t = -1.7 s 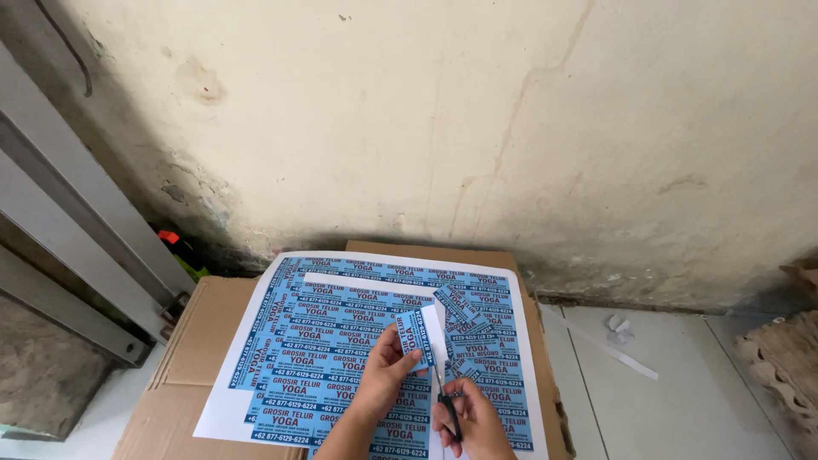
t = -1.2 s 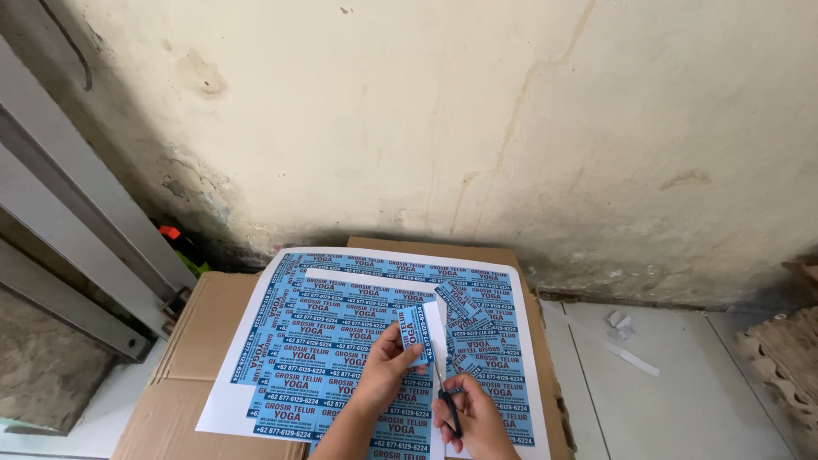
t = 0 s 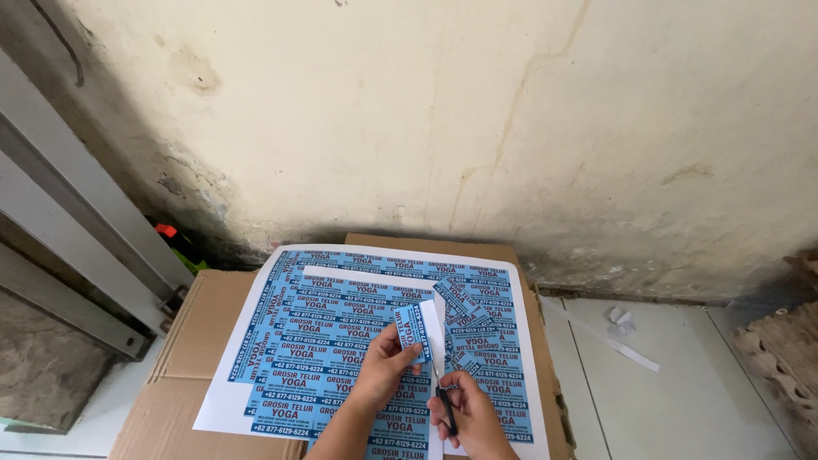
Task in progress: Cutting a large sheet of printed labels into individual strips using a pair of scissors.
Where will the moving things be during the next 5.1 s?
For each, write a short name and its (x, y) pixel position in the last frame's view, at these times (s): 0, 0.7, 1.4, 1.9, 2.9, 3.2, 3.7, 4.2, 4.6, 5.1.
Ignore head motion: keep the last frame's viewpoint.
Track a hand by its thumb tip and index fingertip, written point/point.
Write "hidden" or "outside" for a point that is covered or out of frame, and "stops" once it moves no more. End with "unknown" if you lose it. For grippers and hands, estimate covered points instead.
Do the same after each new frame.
small blue label: (415, 333) (418, 336) (420, 336) (421, 337) (426, 340) (425, 339) (429, 340) stops
left hand: (419, 348)/(421, 332) (422, 354)/(424, 337) (424, 354)/(424, 340) (426, 356)/(426, 342) (429, 357)/(429, 346) (429, 358)/(428, 347) (432, 360)/(433, 347) (433, 361)/(433, 349) (432, 363)/(432, 353) (397, 324)/(404, 304)

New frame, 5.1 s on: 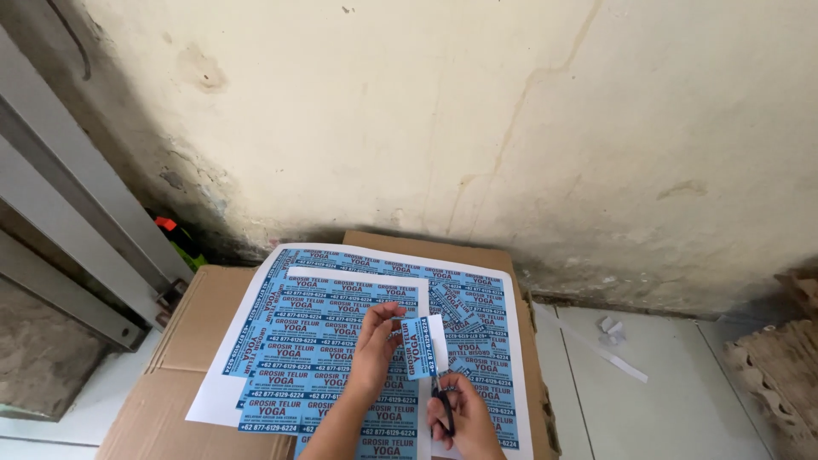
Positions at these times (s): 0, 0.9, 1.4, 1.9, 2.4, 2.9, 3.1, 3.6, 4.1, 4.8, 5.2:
black-handled scissors: (442, 396) (442, 404) (438, 405) (435, 406) (432, 410) (424, 420) (426, 424) (426, 416) (425, 419) stops
small blue label: (422, 346) (426, 350) (425, 353) (422, 354) (417, 360) (402, 383) (400, 384) (410, 371) stops
left hand: (389, 326)/(397, 306) (424, 306)/(423, 299) (411, 346)/(428, 334) (408, 346)/(427, 338) (403, 357)/(424, 345) (386, 377)/(405, 362) (385, 375)/(403, 358) (380, 377)/(366, 345) (383, 389)/(391, 368) (388, 395)/(399, 370) (390, 392)/(399, 368)
right hand: (431, 395)/(438, 387) (431, 401)/(436, 392) (425, 404)/(434, 394) (423, 404)/(430, 393) (438, 396)/(430, 395) (412, 441)/(420, 409) (415, 438)/(424, 413) (419, 426)/(425, 410) (426, 403)/(422, 394) (415, 429)/(423, 411) (413, 430)/(423, 415)

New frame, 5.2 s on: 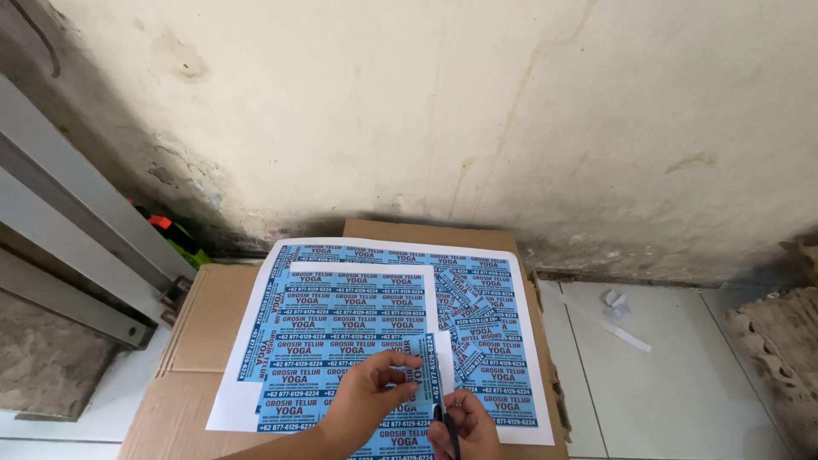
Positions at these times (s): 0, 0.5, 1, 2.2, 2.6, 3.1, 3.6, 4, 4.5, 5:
left hand: (412, 391)/(419, 366) (413, 398)/(422, 373) (412, 397)/(420, 373) (403, 387)/(410, 370) (400, 380)/(407, 364) (400, 384)/(408, 369) (400, 386)/(409, 371) stops

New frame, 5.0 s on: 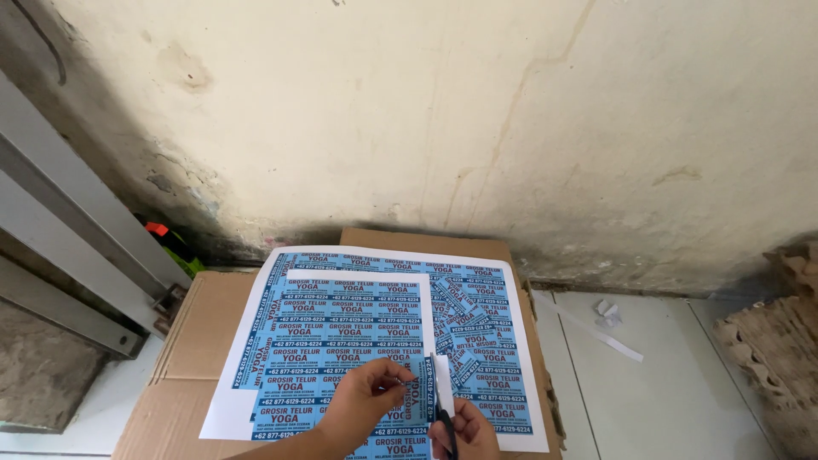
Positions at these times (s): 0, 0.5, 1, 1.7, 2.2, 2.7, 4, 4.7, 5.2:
black-handled scissors: (441, 411) (442, 410) (466, 386) (500, 327) (497, 339) (445, 379) (546, 351) (448, 432) (422, 451)
small blue label: (421, 388) (418, 388) (419, 382) (470, 336) (470, 336) (470, 336) hidden hidden hidden
partly cut sheet of blue labels: (346, 359) (346, 359) (346, 359) (346, 359) (346, 359) (352, 367) (438, 334) (409, 340) (403, 340)
left hand: (401, 396)/(410, 384) (399, 394)/(408, 382) (398, 392)/(405, 376) (330, 380)/(314, 330) (315, 388)/(292, 336) (297, 377)/(295, 331) (363, 389)/(371, 336) (358, 380)/(364, 328) (355, 377)/(358, 330)
right hand: (437, 425)/(440, 406) (440, 423)/(444, 412) (453, 401)/(466, 370) (487, 339)/(507, 315) (494, 359)/(504, 327) (435, 395)/(450, 368) (526, 360)/(543, 336) (448, 438)/(443, 432) (425, 454)/(420, 459)

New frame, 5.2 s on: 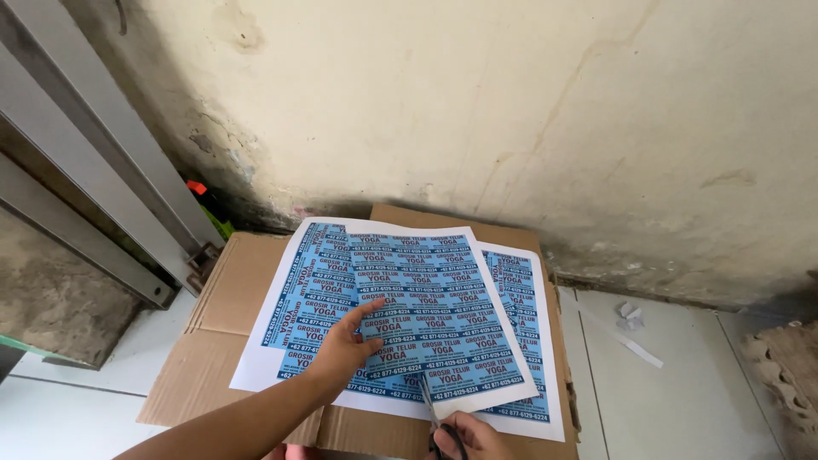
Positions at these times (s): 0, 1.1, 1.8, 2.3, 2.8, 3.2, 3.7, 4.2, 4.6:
black-handled scissors: (437, 425) (430, 408) (430, 407) (429, 408) (428, 409) (429, 410) (428, 408) stops
left hand: (379, 346)/(385, 301) (380, 348)/(390, 305) (381, 353)/(393, 311) (383, 353)/(394, 315) (383, 352)/(396, 316) (382, 352)/(395, 316) (388, 361)/(399, 316) stops
right hand: (440, 428)/(434, 434) (429, 411)/(423, 407) (429, 405)/(428, 401) (427, 412)/(427, 402) (426, 413)/(428, 403) (424, 416)/(427, 405) (424, 414)/(429, 405) (429, 407)/(423, 403) (426, 410)/(421, 398)

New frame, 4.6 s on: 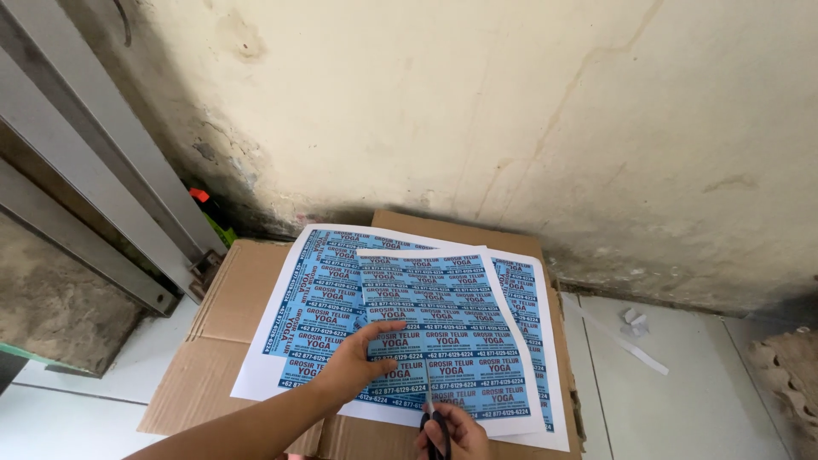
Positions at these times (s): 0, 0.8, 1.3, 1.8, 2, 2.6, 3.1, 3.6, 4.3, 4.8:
black-handled scissors: (432, 414) (438, 421) (443, 420) (439, 421) (437, 422) (440, 419) (439, 417) (440, 415) (443, 420) (549, 365)
left hand: (390, 369)/(404, 327) (392, 377)/(413, 327) (397, 380)/(419, 326) (392, 386)/(409, 334) (391, 386)/(408, 333) (392, 386)/(411, 334) (392, 386)/(413, 334) (393, 387)/(412, 333) (391, 372)/(404, 332) (386, 344)/(394, 293)
right hand: (429, 421)/(424, 409) (433, 430)/(429, 413) (443, 423)/(440, 414) (436, 431)/(432, 418) (435, 428)/(431, 416) (437, 424)/(431, 415) (435, 422)/(432, 413) (436, 419)/(432, 410) (444, 432)/(433, 421) (536, 378)/(563, 359)

